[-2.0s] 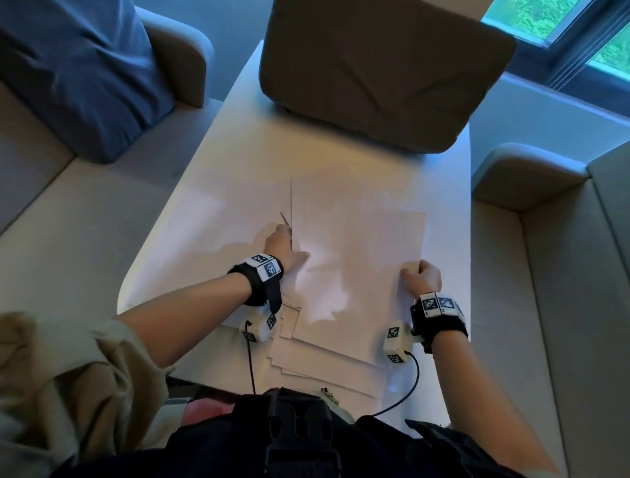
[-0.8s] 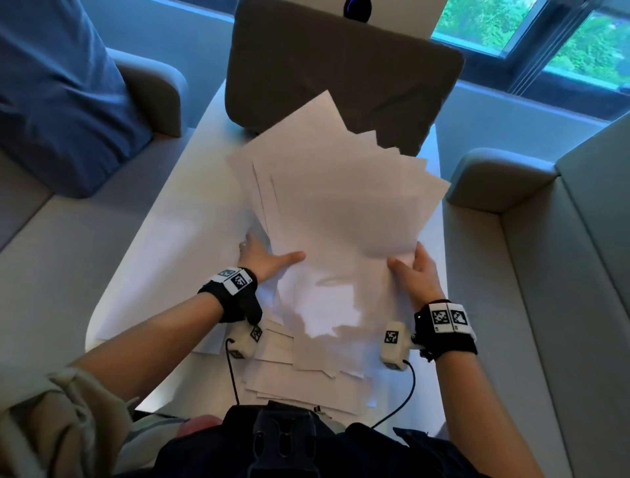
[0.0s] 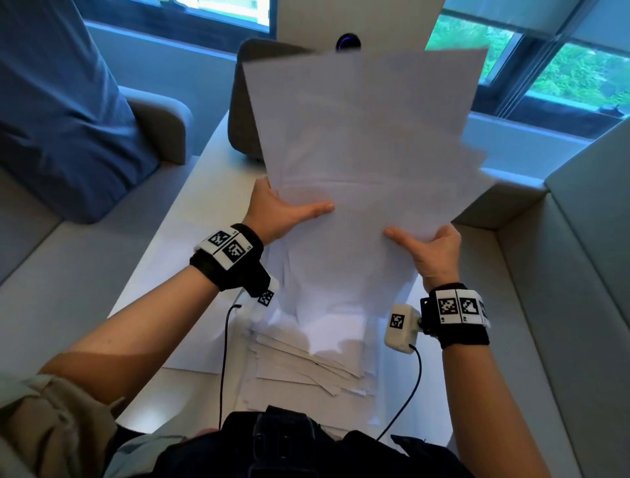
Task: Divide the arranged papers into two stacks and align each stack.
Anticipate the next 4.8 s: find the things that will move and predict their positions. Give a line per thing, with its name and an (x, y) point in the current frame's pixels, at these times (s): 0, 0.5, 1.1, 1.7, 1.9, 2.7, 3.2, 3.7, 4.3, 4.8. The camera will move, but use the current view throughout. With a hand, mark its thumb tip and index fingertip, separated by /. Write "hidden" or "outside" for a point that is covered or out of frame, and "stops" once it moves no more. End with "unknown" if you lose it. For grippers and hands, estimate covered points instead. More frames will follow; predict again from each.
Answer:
bunch of blank white sheets: (359, 187) (350, 241) (352, 235) (370, 201) (346, 239) (339, 237) (351, 212) (343, 237) (335, 244) (337, 234)
left hand: (329, 206)/(315, 182) (332, 212)/(318, 195) (339, 227)/(318, 225) (279, 225)/(270, 198) (283, 232)/(272, 207) (332, 236)/(330, 229) (299, 203)/(291, 177) (327, 190)/(301, 144) (317, 181)/(289, 143) (298, 244)/(293, 233)
right hand: (387, 232)/(408, 215) (377, 231)/(396, 219) (408, 213)/(403, 205) (461, 229)/(458, 231) (420, 246)/(433, 237) (353, 240)/(351, 237) (392, 222)/(394, 222) (405, 203)/(452, 174) (414, 197)/(416, 196) (362, 265)/(364, 259)

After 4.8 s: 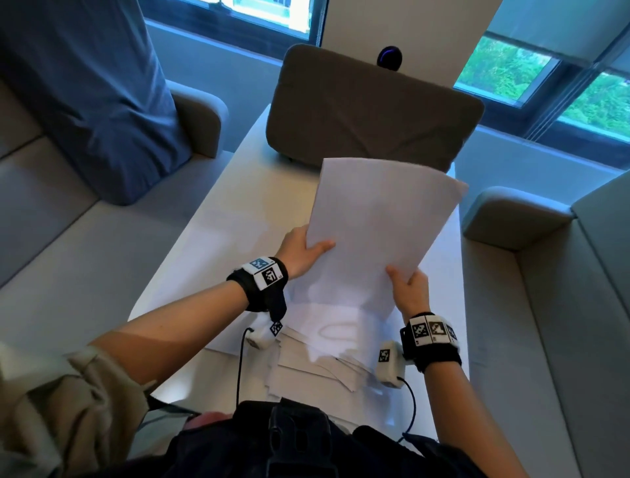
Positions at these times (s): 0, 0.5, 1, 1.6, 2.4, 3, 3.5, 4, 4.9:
bunch of blank white sheets: (369, 235) (246, 258) (213, 269) (213, 266) (215, 262) stops
bunch of blank white sheets: (335, 330) (335, 330) (335, 330) (335, 330) (336, 275) (348, 277) (352, 274) (363, 293) (380, 244)
left hand: (332, 240)/(328, 230) (215, 254)/(206, 229) (172, 262)/(183, 258) (168, 259)/(173, 249) (282, 295)/(288, 287) (296, 304)/(300, 283) (298, 314)/(291, 283) (314, 307)/(330, 287) (363, 222)/(357, 190)
right hand: (390, 267)/(391, 262) (282, 274)/(289, 273) (269, 286)/(270, 284) (266, 282)/(269, 283) (354, 314)/(395, 325) (361, 309)/(400, 310) (386, 299)/(392, 290) (382, 308)/(392, 306) (420, 223)/(434, 207)

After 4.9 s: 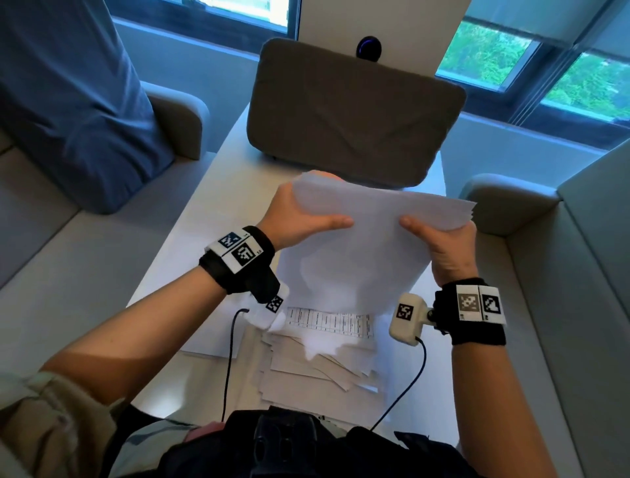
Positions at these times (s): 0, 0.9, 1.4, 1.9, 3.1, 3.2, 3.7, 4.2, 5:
bunch of blank white sheets: (359, 246) (360, 245) (359, 243) (360, 247) (250, 239) (229, 245) (193, 279) (188, 277) (185, 279)
left hand: (345, 221)/(337, 189) (357, 218)/(332, 169) (365, 203)/(352, 177) (341, 241)/(333, 220) (211, 256)/(204, 248) (193, 257)/(184, 250) (152, 290)/(151, 271) (133, 284)/(147, 272) (134, 284)/(141, 272)
right hand: (404, 220)/(418, 202) (399, 220)/(411, 209) (405, 211)/(422, 204) (387, 241)/(407, 225) (295, 275)/(294, 274) (281, 279)/(276, 278) (245, 316)/(246, 310) (252, 294)/(257, 298) (240, 299)/(245, 300)

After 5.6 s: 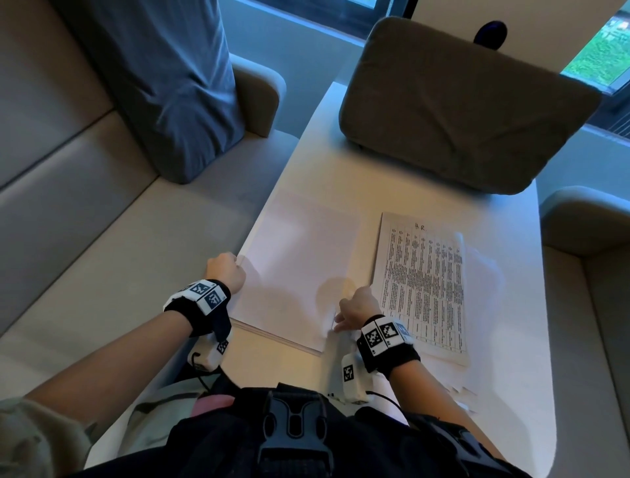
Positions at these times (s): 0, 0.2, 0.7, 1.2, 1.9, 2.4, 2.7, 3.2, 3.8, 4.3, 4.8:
bunch of blank white sheets: (295, 268) (297, 269) (317, 268) stops
bunch of printed H.R. sheets: (421, 286) (421, 286) (421, 286) (421, 286) (424, 288) (420, 292) (425, 297) (432, 288) (496, 259) (491, 270) (496, 279)
left hand: (232, 267)/(232, 261) (234, 268)/(233, 259) (273, 292)/(277, 284) (276, 300)/(275, 284) (280, 306)/(278, 288) (393, 278)/(385, 297) (408, 292)/(402, 306) (386, 304)/(401, 289) (467, 271)/(464, 233) (488, 240)/(464, 202) (490, 263)/(489, 246)
right hand: (338, 306)/(345, 303) (335, 303)/(346, 299) (376, 340)/(394, 295) (392, 333)/(392, 312) (404, 338)/(391, 308) (419, 314)/(408, 330) (411, 343)/(430, 368) (474, 319)/(505, 325) (558, 282)/(573, 254) (568, 253)/outside (580, 247)/(566, 240)

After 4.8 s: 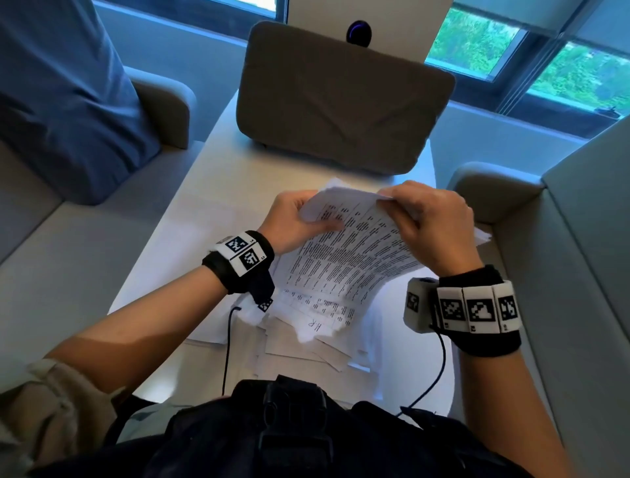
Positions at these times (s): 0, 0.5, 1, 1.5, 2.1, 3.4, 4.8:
bunch of printed H.R. sheets: (349, 241) (365, 230) (343, 261) (338, 260) (324, 260) (351, 234) (186, 247)
left hand: (339, 227)/(335, 212) (296, 240)/(290, 218) (297, 238)/(289, 218) (289, 223)/(273, 178) (326, 221)/(324, 215) (326, 241)/(314, 236) (136, 278)/(139, 288)
right hand: (382, 197)/(378, 193) (456, 220)/(454, 220) (414, 250)/(433, 239) (417, 247)/(438, 230) (352, 260)/(366, 229) (380, 243)/(386, 233) (318, 290)/(328, 281)

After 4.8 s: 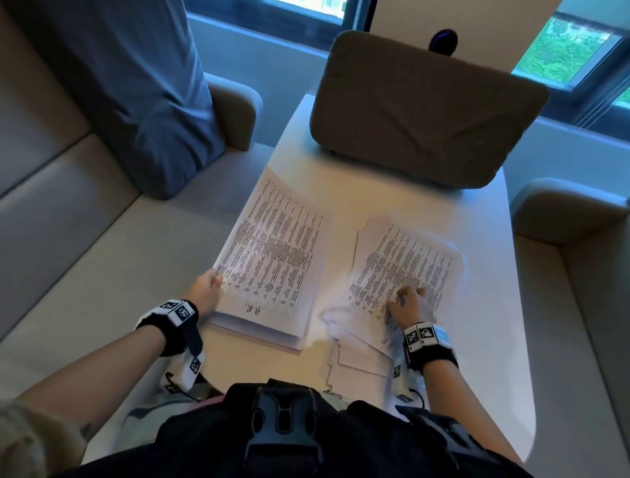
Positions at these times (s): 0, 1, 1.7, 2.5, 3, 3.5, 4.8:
bunch of printed H.R. sheets: (272, 251) (275, 265) stops
bunch of printed H.R. sheets: (399, 281) (399, 281) (400, 286) (399, 288) (405, 266) (444, 232) (457, 256)
left hand: (218, 276)/(221, 286) (227, 293)/(234, 278) (313, 315)/(321, 307) (346, 323)/(344, 290) (370, 312)/(345, 270) (421, 258)/(392, 215) (460, 216)/(449, 192)
right hand: (389, 304)/(398, 295) (405, 315)/(454, 319) (407, 319)/(443, 321) (428, 324)/(431, 321) (444, 310)/(451, 297) (483, 275)/(496, 256) (512, 248)/(524, 237)

